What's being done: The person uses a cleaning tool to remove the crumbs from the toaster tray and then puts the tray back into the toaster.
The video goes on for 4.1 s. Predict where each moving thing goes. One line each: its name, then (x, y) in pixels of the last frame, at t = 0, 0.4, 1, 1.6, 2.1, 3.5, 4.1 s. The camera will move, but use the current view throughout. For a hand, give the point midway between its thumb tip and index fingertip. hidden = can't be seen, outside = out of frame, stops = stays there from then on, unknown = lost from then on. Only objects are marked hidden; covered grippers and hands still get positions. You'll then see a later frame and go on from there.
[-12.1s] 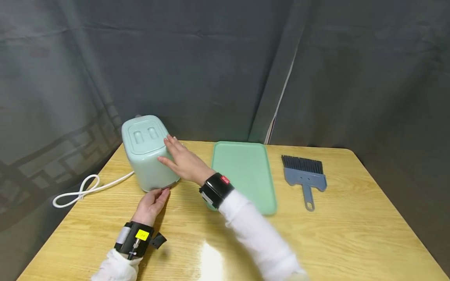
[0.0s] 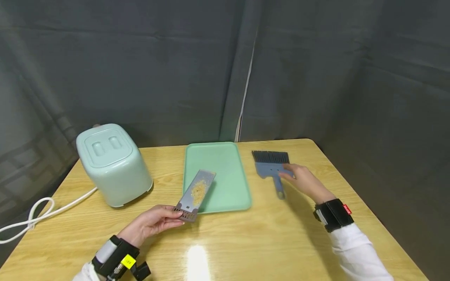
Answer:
blue hand brush: (273, 169) (273, 169) (273, 169) (274, 168) (276, 166) (284, 153) (283, 146)
right hand: (284, 172) (291, 185) (283, 192) (286, 192) (290, 189) (308, 152) (311, 136)

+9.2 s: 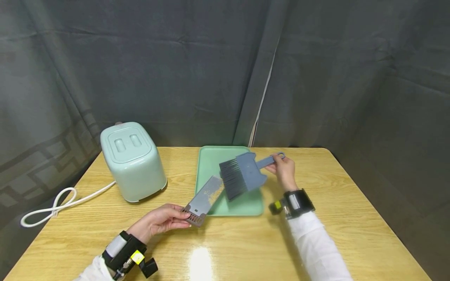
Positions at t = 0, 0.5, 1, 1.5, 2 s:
blue hand brush: (249, 173) (255, 173) (273, 171) (282, 162) (273, 156)
right hand: (277, 156) (283, 157) (304, 156) (315, 149) (306, 140)

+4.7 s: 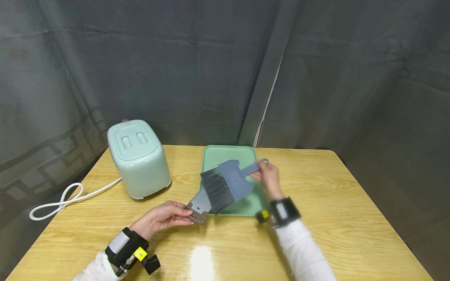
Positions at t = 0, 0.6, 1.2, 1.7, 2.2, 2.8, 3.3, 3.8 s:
gray metal crumb tray: (200, 205) (204, 201) stops
blue hand brush: (233, 181) (244, 178) (251, 177) (259, 176) (272, 173) (287, 170) (295, 163) (278, 155)
right hand: (260, 163) (272, 162) (279, 161) (288, 163) (304, 162) (322, 159) (333, 152) (315, 140)

